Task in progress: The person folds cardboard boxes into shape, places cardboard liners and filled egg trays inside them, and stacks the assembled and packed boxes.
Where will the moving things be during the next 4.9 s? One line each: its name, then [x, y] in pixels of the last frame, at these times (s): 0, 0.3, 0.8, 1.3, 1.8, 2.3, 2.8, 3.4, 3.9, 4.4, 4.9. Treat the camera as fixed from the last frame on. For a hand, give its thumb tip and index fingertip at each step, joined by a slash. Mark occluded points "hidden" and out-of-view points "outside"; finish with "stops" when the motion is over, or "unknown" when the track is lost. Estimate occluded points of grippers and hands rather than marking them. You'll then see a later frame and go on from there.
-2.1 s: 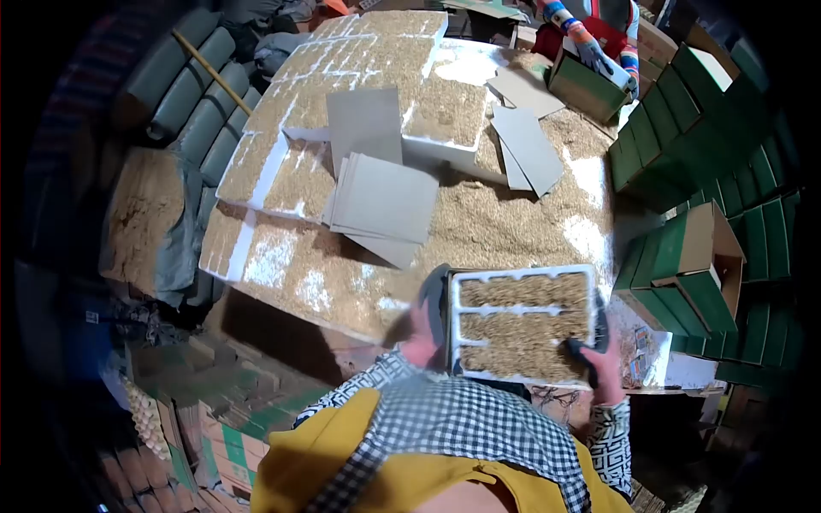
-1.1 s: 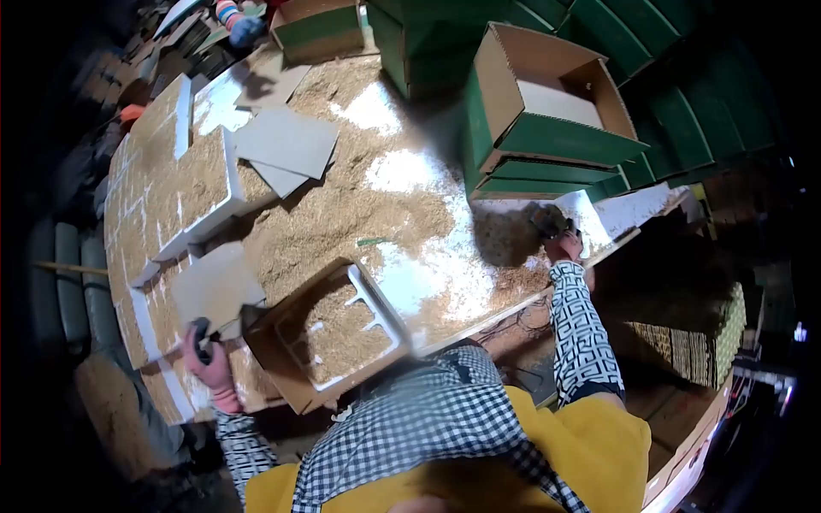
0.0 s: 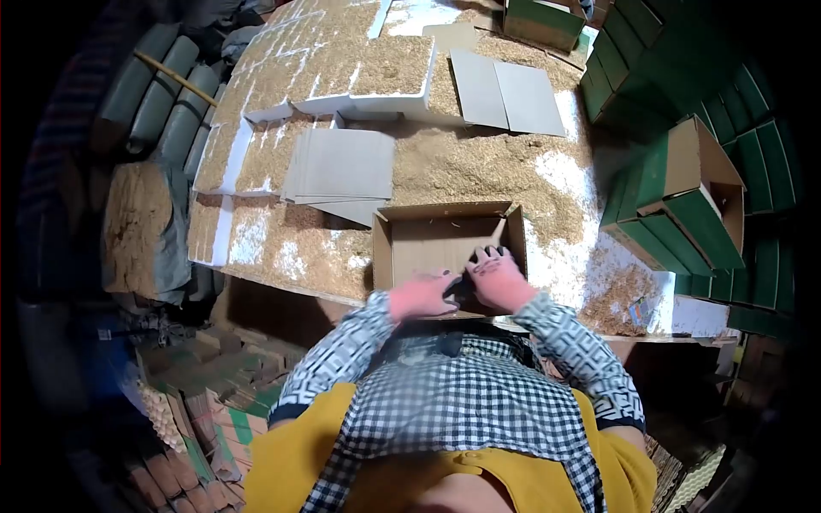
green cardboard box: [449, 259] [446, 266] [647, 217] [744, 204] [703, 186] [692, 159] hidden hidden hidden hidden hidden
grey cardboard liner: [443, 250] [442, 271] [649, 194] [736, 196] hidden hidden hidden hidden hidden hidden hidden
bundle of flattened boxes: [237, 442] [237, 442] [237, 442] [237, 442] [237, 442] [237, 442] [237, 442] [237, 442] [240, 464] [248, 471] [233, 476]
red plastic strap: hidden hidden hidden hidden hidden hidden [282, 439] [282, 439] [283, 428] stops
left hand: [446, 303]/[449, 275] [398, 284]/[376, 252] [517, 186]/[525, 170] [676, 233]/[678, 175] [653, 224]/[631, 178] [377, 325]/[373, 318] [324, 412]/[331, 411] [276, 474]/[292, 479] [286, 481]/[290, 478] [289, 474]/[292, 469] [256, 473]/[255, 484]
right hand: [477, 278]/[473, 266] [482, 281]/[479, 259] [695, 271]/[703, 239] [752, 253]/[748, 241] [683, 257]/[673, 240] [563, 299]/[563, 294] [348, 309]/[347, 294] [300, 399]/[303, 392] [264, 410]/[270, 409] [255, 432]/[268, 435] [267, 426]/[264, 418]

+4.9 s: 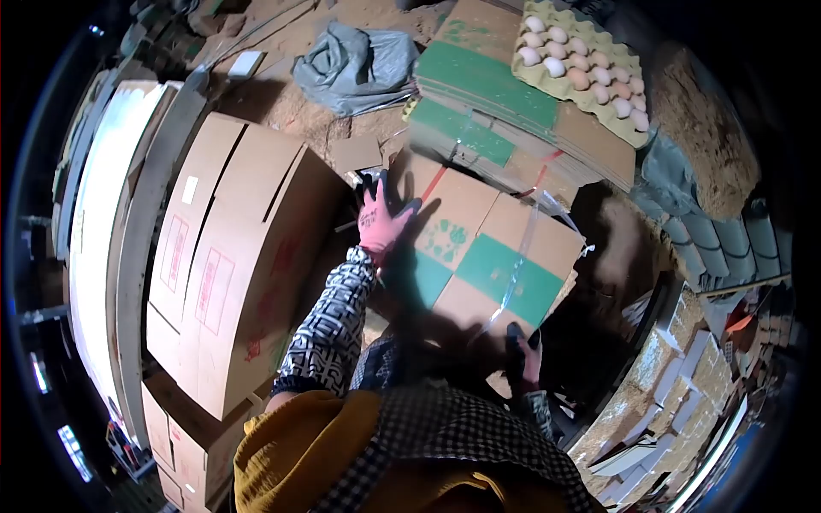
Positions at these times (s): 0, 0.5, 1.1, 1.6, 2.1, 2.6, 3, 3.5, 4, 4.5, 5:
bundle of flattened boxes: [477, 256] [474, 269] [475, 253] [478, 248] [485, 260] [486, 259] [495, 242] [496, 255] [489, 241] [484, 249] [484, 249]
red plastic strap: [430, 190] [427, 220] [405, 228] [397, 231] [400, 247] [407, 261] [417, 225] [430, 193] [426, 186] [432, 208] [432, 208]
white plastic strap: [520, 263] [527, 277] [532, 263] [524, 247] [530, 258] [535, 249] [544, 241] [527, 285] [535, 282] [522, 277] [522, 277]
left hand: [414, 210]/[379, 177] [409, 177]/[403, 179] [378, 164]/[370, 155] [459, 174]/[448, 175] [421, 194]/[411, 191] [423, 187]/[412, 180] [438, 174]/[430, 149] [375, 234]/[378, 229] [358, 236]/[352, 215] [405, 286]/[406, 285] [449, 379]/[457, 371]
right hand: [517, 337]/[523, 323] [522, 352]/[526, 337] [557, 311]/[536, 307] [548, 315]/[535, 305] [548, 318]/[559, 298] [552, 295]/[557, 285] [560, 264]/[556, 263] [588, 258]/[579, 251] [577, 264]/[574, 256] [555, 295]/[561, 292] [445, 456]/[450, 433]

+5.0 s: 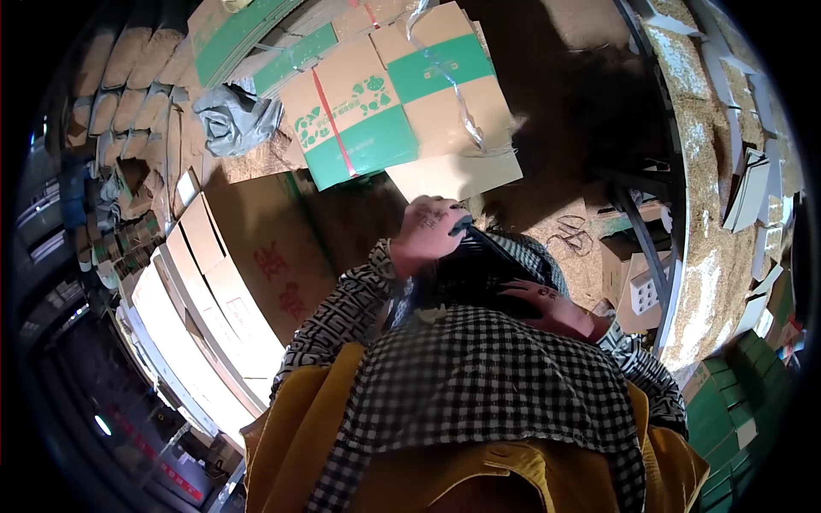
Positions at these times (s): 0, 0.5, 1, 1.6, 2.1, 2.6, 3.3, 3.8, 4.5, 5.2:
small knife: hidden hidden hidden hidden [513, 235] [459, 237] [358, 184] [316, 224] [351, 178] [435, 286]
left hand: [463, 234]/[465, 220] [479, 209]/[476, 197] [489, 214]/[486, 198] [493, 217]/[490, 200] [482, 233]/[491, 215] [438, 231]/[437, 237] [337, 148]/[314, 127] [331, 144]/[311, 127] [325, 141]/[307, 126] [326, 156]/[305, 137]
right hand: [513, 321]/[501, 289] [484, 244]/[475, 220] [527, 297]/[515, 292] [481, 234]/[477, 222] [526, 266]/[525, 231] [495, 229]/[499, 215] [360, 185]/[370, 182] [327, 217]/[337, 203] [343, 187]/[360, 178] [449, 273]/[444, 262]

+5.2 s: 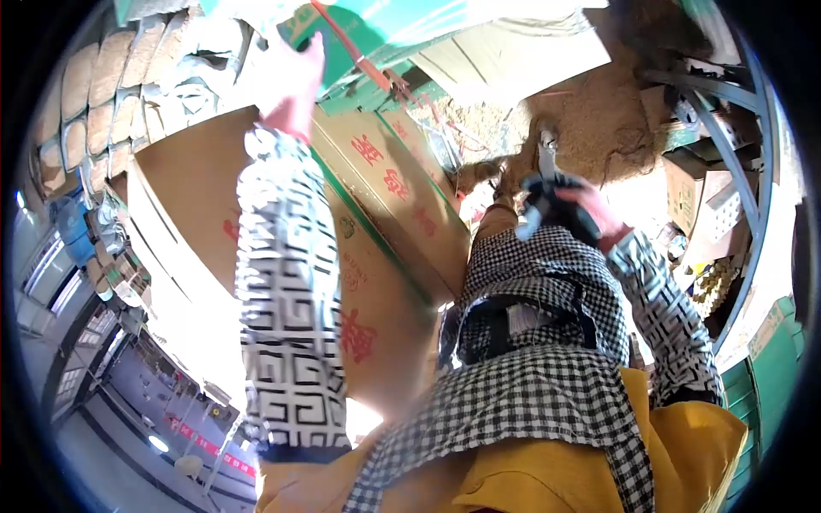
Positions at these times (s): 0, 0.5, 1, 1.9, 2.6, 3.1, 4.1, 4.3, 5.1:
bundle of flattened boxes: [410, 28] [410, 28] [410, 28] [410, 28] outside outside hidden hidden hidden
red plastic strap: [353, 51] [353, 51] [353, 51] [163, 54] [207, 6] hidden hidden hidden hidden
small knife: [530, 221] [652, 267] hidden hidden hidden hidden hidden hidden hidden
left hand: [318, 35]/[277, 18] [504, 301]/[511, 280] [592, 194]/[595, 163] [124, 96]/[128, 91] [215, 58]/[246, 38] [120, 218]/[164, 163] unknown
right hand: [552, 197]/[536, 182] [654, 289]/[650, 261] [640, 287]/[627, 259] unknown

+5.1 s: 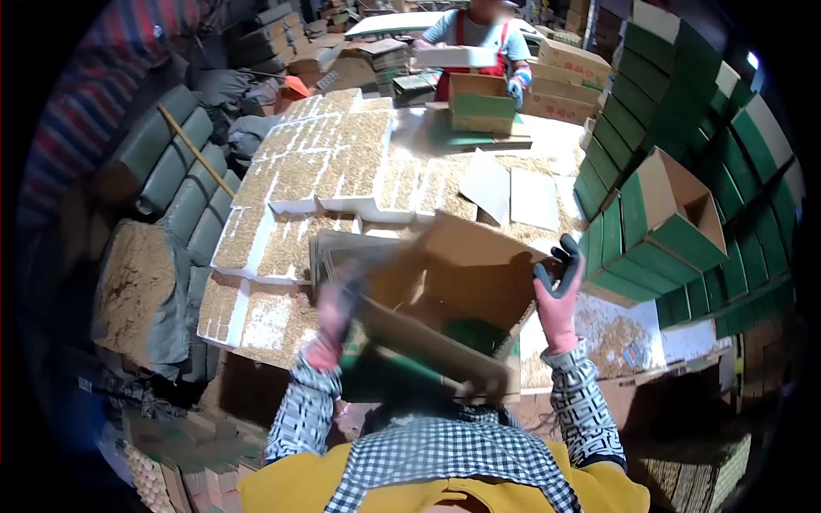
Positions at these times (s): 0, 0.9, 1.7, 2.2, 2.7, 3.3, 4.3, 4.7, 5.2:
green cardboard box: [443, 301] [436, 316] [421, 320] [436, 351] [410, 328] [414, 323] [420, 328] [416, 320] [467, 281]
foam egg tray filled with husks: [242, 237] [242, 237] [257, 269] [462, 262] [413, 317] [416, 324] hidden hidden hidden
grey cardboard liner: hidden hidden hidden [350, 245] [377, 247] [359, 225] [422, 308] [410, 313] [485, 290]
left hand: [358, 310]/[372, 289] [344, 290]/[347, 284] [263, 310]/[256, 296] [357, 284]/[361, 268] [350, 265]/[345, 235] [330, 242]/[324, 217] [398, 364]/[399, 357] [369, 352]/[375, 325] [410, 273]/[424, 271]
right hand: [526, 285]/[543, 251] [464, 258]/[461, 234] [434, 279]/[434, 244] [540, 266]/[539, 245] [467, 312]/[484, 294] [634, 345]/[639, 352] [474, 328]/[467, 309] [478, 327]/[466, 302] [554, 286]/[564, 249]

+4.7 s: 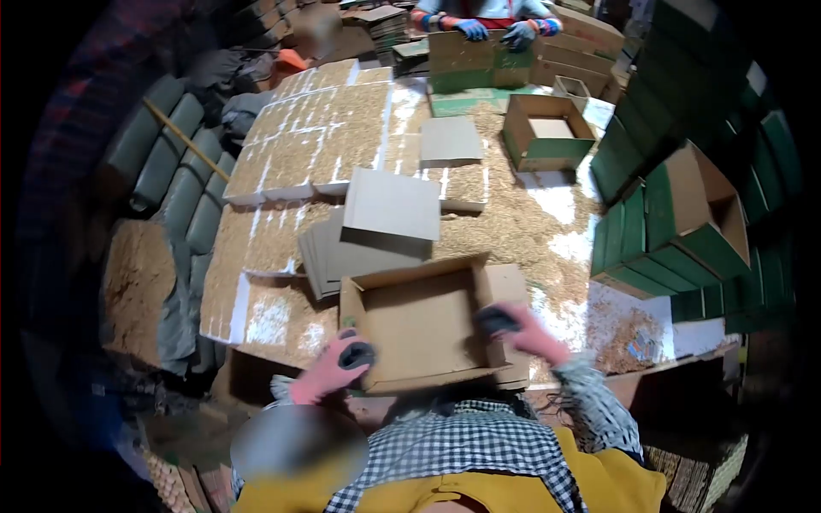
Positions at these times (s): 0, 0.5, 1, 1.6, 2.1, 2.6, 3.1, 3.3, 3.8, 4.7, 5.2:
green cardboard box: [423, 323] [478, 281] [754, 214] [715, 193] stops
grey cardboard liner: [417, 330] [500, 303] [751, 212] hidden hidden hidden hidden hidden hidden hidden hidden
green cardboard box: hidden hidden [502, 328] [451, 334] [415, 324] [464, 369] [425, 359] [400, 344] [348, 290] [419, 370] [392, 327]
foam egg tray filled with husks: [280, 240] [280, 240] [280, 240] [280, 240] [280, 240] [280, 240] [280, 240] [280, 240] [276, 234] [463, 284] [410, 311]
left hand: [373, 371]/[378, 341] [416, 283]/[431, 276] [667, 260]/[672, 225] [358, 311]/[333, 316] [286, 267]/[289, 256] [420, 376]/[407, 334] [370, 342]/[351, 309] [341, 307]/[341, 290] [265, 256]/[265, 260] [352, 305]/[346, 284] [353, 241]/[339, 209]
right hand: [490, 339]/[478, 312] [578, 304]/[589, 255] [771, 264]/[767, 252] [533, 310]/[552, 295] [549, 254]/[556, 253] [505, 318]/[507, 267] [523, 285]/[510, 278] [480, 275]/[481, 240] [447, 284]/[448, 238] [532, 298]/[533, 262] [466, 310]/[482, 284]

